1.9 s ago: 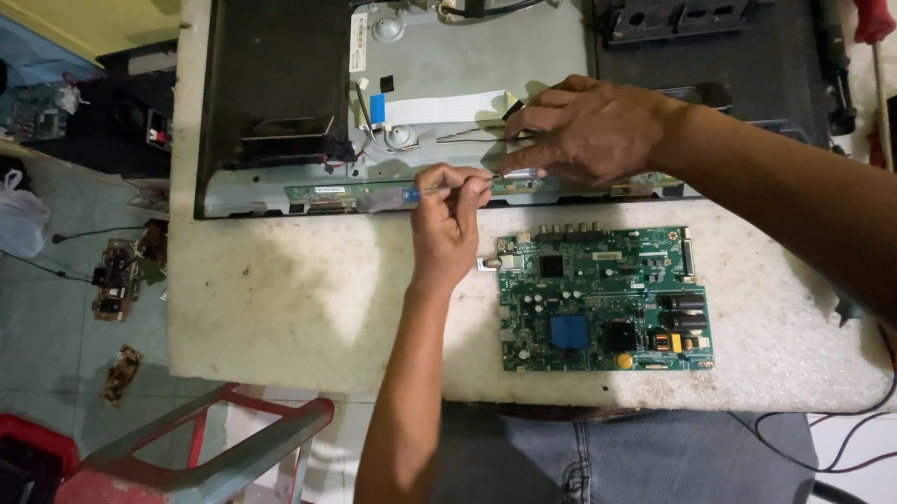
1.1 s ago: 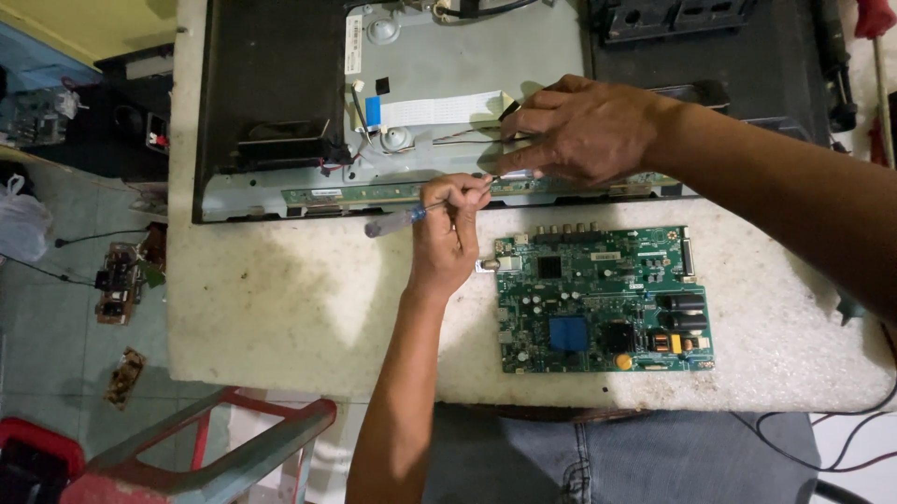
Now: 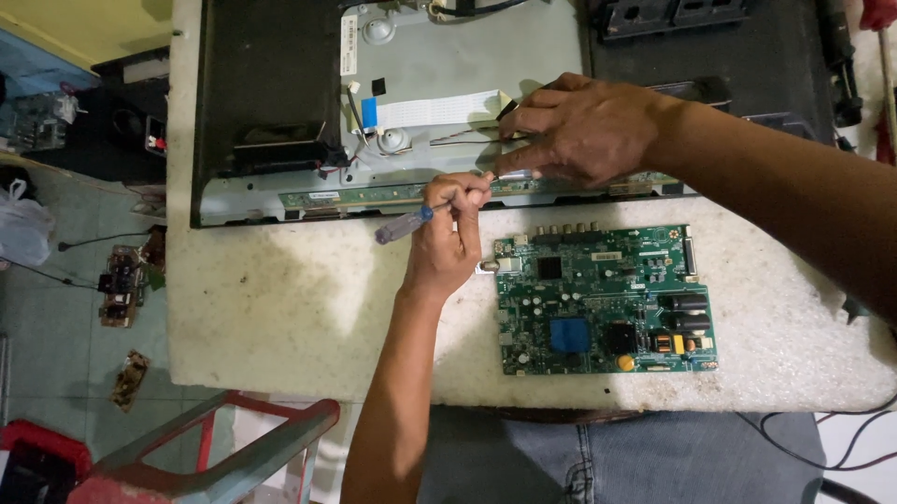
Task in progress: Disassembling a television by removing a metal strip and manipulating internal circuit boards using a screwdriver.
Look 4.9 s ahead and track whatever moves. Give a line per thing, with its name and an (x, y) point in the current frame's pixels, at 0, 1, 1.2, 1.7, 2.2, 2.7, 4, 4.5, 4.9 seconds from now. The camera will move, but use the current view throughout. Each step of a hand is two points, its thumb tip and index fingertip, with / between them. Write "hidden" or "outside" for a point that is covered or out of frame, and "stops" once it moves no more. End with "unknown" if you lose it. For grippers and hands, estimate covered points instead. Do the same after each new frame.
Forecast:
small screwdriver with clear blue handle: (432, 210) (443, 286) (442, 301) (459, 299) (441, 272) (445, 251) (479, 248) (478, 247) (526, 255)
left hand: (474, 199)/(470, 197) (467, 249)/(467, 227) (407, 264)/(424, 228) (478, 334)/(457, 301) (431, 294)/(436, 277) (438, 270)/(444, 243) (473, 276)/(478, 242) (479, 264)/(476, 242) (509, 300)/(513, 261)
right hand: (544, 179)/(493, 172) (541, 182)/(489, 170) (542, 177)/(490, 170) (548, 161)/(503, 174) (543, 168)/(498, 170) (542, 166)/(497, 166) (543, 169)/(497, 166) (539, 165)/(493, 165) (567, 205)/(539, 164)

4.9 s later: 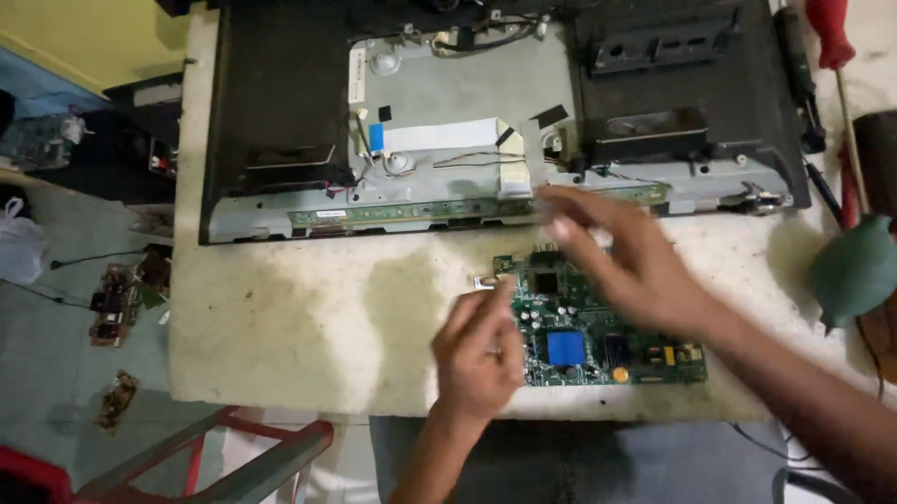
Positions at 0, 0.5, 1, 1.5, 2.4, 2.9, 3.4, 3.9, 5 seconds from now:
small screwdriver with clear blue handle: (520, 273) (615, 232) (575, 235) (573, 234) (577, 232) (576, 233) (647, 236) (739, 254) (739, 254)
left hand: (504, 316)/(507, 279) (476, 213)/(521, 177) (494, 188)/(546, 188) (494, 194)/(533, 195) (497, 196)/(527, 194) (502, 193)/(526, 193) (485, 195)/(507, 161) (495, 194)/(492, 199) (496, 196)/(497, 189)
right hand: (557, 226)/(530, 190) (605, 237)/(598, 214) (575, 237)/(562, 228) (576, 235)/(560, 225) (574, 237)/(558, 227) (567, 234)/(554, 225) (621, 255)/(613, 234) (598, 204)/(597, 197) (527, 178)/(530, 176)

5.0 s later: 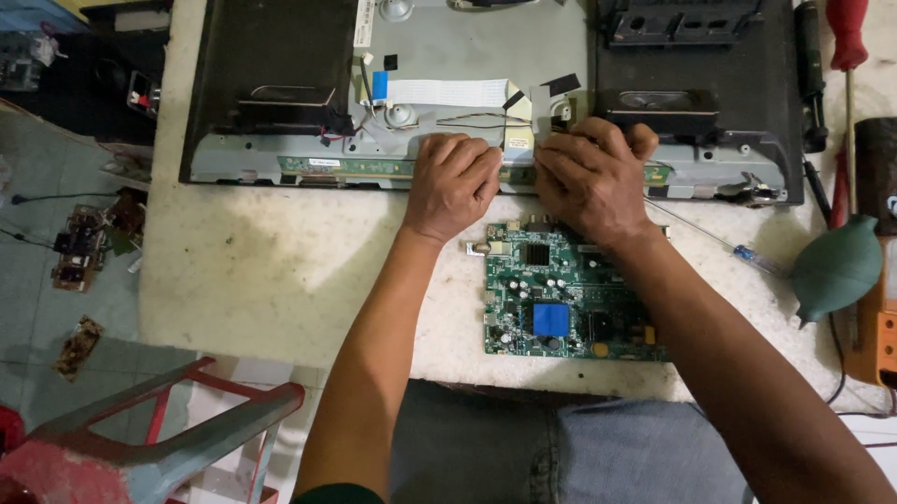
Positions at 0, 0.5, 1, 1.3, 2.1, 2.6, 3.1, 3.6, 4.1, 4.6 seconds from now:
small screwdriver with clear blue handle: (729, 245) (729, 245) (726, 238) (713, 249) (796, 315) stops
long screwdriver with red handle: (851, 119) (851, 119) (851, 119) (851, 119) (851, 119) outside outside outside (882, 438) (872, 426)
left hand: (498, 162)/(499, 156) (497, 155)/(504, 144) (504, 158)/(507, 147) (504, 153)/(511, 134) (506, 153)/(507, 135) (503, 151)/(506, 132) (717, 234)/(720, 192) (691, 204)/(693, 186) (685, 198)/(678, 181) (693, 194)/(680, 177)
right hand: (533, 146)/(536, 144) (536, 157)/(536, 153) (726, 246)/(737, 211) (726, 260)/(717, 246) (851, 203)/(861, 205) (871, 117)/(864, 159) outside (782, 348)/(824, 358) (773, 312)/(797, 344) (773, 302)/(794, 343)

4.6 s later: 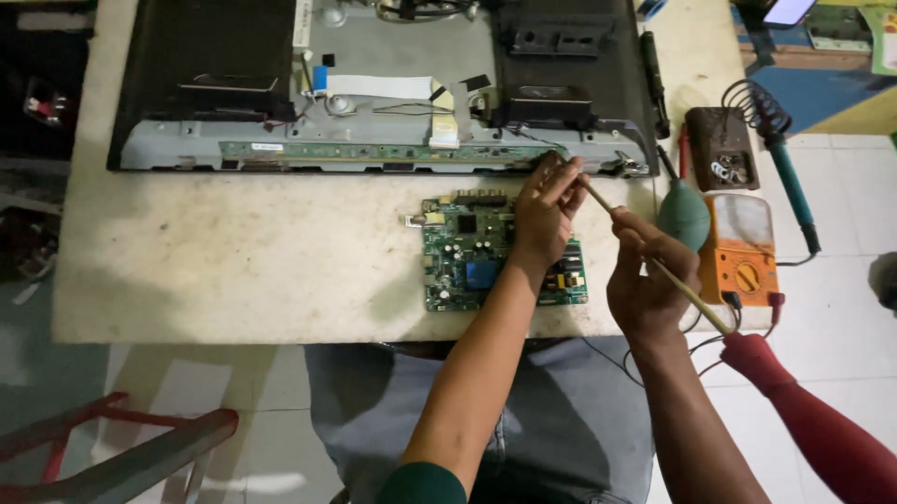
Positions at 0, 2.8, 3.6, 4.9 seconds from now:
long screwdriver with red handle: (697, 301) (690, 298) (711, 276) (713, 116)
left hand: (576, 166)/(568, 157) (601, 227)/(652, 214) (642, 227)/(646, 213) (553, 231)/(552, 219)
right hand: (626, 222)/(641, 246) (884, 475)/(853, 484) (676, 290)/(718, 271) (696, 121)/(703, 121)

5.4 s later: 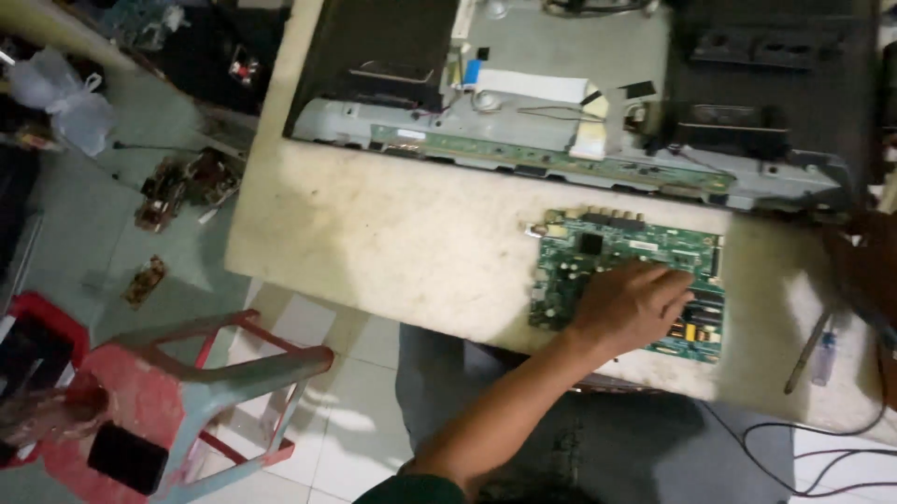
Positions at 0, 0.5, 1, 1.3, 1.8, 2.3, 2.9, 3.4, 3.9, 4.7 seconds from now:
small screwdriver with clear blue handle: (827, 336) (827, 336) (827, 336) (827, 336) (827, 336) (819, 343) (404, 232) (325, 192) (328, 193) (333, 179)
left hand: (685, 294)/(687, 287) (684, 302)/(688, 292) (684, 305)/(687, 289) (680, 304)/(681, 287) (682, 299)/(686, 281) (687, 302)/(688, 283) (414, 262)/(391, 233) (325, 206)/(326, 190) (320, 205)/(326, 191) (320, 199)/(335, 180)
right hand: (836, 226)/(837, 235) (854, 255)/(891, 259) (839, 275)/(844, 265) (846, 279)/(868, 262) (847, 300)/(858, 301) (876, 282)/(878, 294) (439, 193)/(434, 193) (370, 159)/(367, 155) (360, 156)/(358, 158) (368, 153)/(364, 153)

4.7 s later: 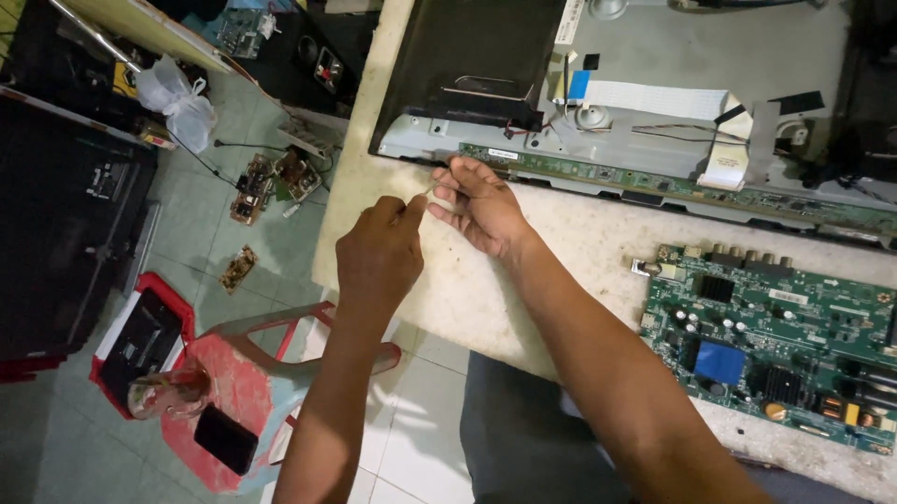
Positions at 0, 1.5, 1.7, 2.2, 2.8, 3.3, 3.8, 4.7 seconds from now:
small screwdriver with clear blue handle: (422, 197) (422, 192) (420, 194) (409, 196) (434, 203) outside outside hidden
long screwdriver with red handle: outside outside outside outside outside outside outside (501, 192)
left hand: (408, 219)/(424, 199) (406, 211)/(416, 199) (406, 209)/(416, 196) (406, 205)/(408, 194) (431, 208)/(441, 200) outside outside (349, 168)/(313, 95)
right hand: (455, 164)/(451, 164) (456, 158)/(448, 166) (455, 156)/(446, 165) (456, 154)/(450, 163) (470, 159)/(463, 165) outside outside (765, 330)/(748, 307)

